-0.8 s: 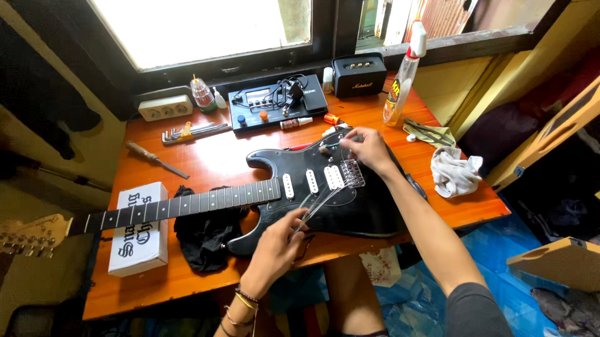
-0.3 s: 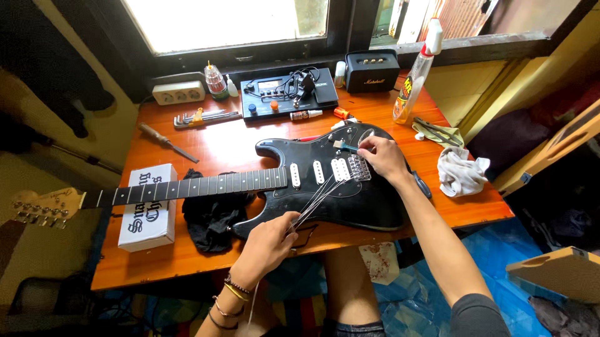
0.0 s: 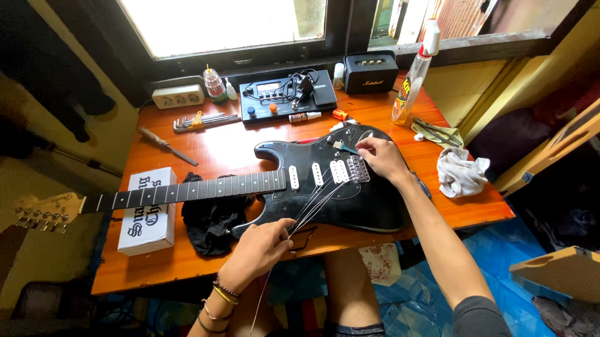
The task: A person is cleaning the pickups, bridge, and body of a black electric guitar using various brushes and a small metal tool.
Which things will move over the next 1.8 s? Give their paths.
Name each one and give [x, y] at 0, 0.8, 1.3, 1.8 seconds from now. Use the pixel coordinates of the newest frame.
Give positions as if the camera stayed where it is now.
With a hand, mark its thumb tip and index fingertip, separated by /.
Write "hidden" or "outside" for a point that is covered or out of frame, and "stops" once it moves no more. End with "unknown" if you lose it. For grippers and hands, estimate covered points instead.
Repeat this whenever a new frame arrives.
left hand: [291, 242]/[294, 224] [275, 192]/[283, 179] [268, 179]/[276, 166] [256, 174]/[254, 157]
right hand: [360, 151]/[356, 149] [368, 150]/[368, 143] [392, 189]/[391, 186] outside

